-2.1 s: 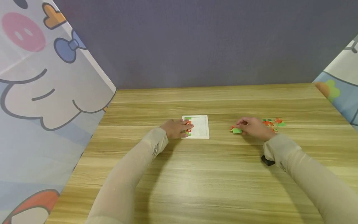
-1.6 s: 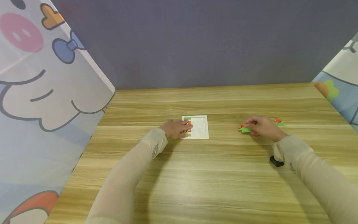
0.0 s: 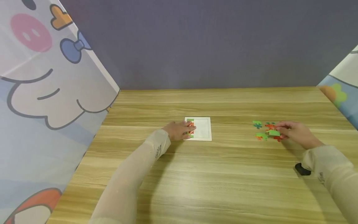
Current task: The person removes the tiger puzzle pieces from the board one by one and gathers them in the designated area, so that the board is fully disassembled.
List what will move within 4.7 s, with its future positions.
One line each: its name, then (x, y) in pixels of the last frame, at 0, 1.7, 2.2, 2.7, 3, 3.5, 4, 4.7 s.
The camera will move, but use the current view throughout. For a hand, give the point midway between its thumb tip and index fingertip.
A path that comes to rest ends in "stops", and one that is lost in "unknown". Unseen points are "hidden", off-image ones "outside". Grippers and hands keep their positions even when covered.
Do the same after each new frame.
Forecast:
green and orange puzzle piece: (273, 133) (293, 136) stops
right hand: (280, 128) (301, 133) (299, 133) (296, 130) (278, 125) (246, 123) (224, 123) (200, 125)

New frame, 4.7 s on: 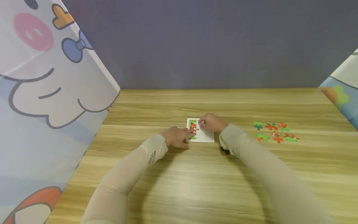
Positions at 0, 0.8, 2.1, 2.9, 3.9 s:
green corner puzzle piece with orange patch: (192, 123) (195, 122) (196, 120) (214, 121) (247, 134)
right hand: (200, 126) (198, 126) (199, 120) (215, 120) (251, 133)

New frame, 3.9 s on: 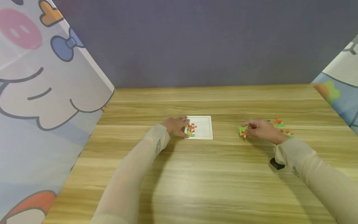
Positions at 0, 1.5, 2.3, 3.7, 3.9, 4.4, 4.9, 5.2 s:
green corner puzzle piece with orange patch: (243, 131) (264, 147) stops
right hand: (246, 129) (269, 145) (261, 141) (198, 130) (196, 128) stops

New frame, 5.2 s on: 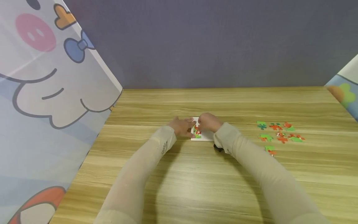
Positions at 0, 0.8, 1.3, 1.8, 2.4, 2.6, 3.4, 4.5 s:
mostly orange tiger puzzle piece: (197, 128) (197, 128) (198, 128) (201, 126) (215, 129) (218, 129) (239, 133) (276, 145)
right hand: (199, 130) (201, 129) (200, 128) (204, 127) (217, 128) (221, 128) (243, 132) (281, 143)

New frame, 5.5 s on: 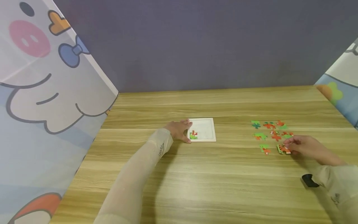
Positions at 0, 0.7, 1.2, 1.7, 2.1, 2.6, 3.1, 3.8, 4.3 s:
green and orange corner puzzle piece: (194, 136) (194, 136) (194, 136) (194, 136) (194, 136) (193, 135) (193, 134) (196, 133) (217, 133)

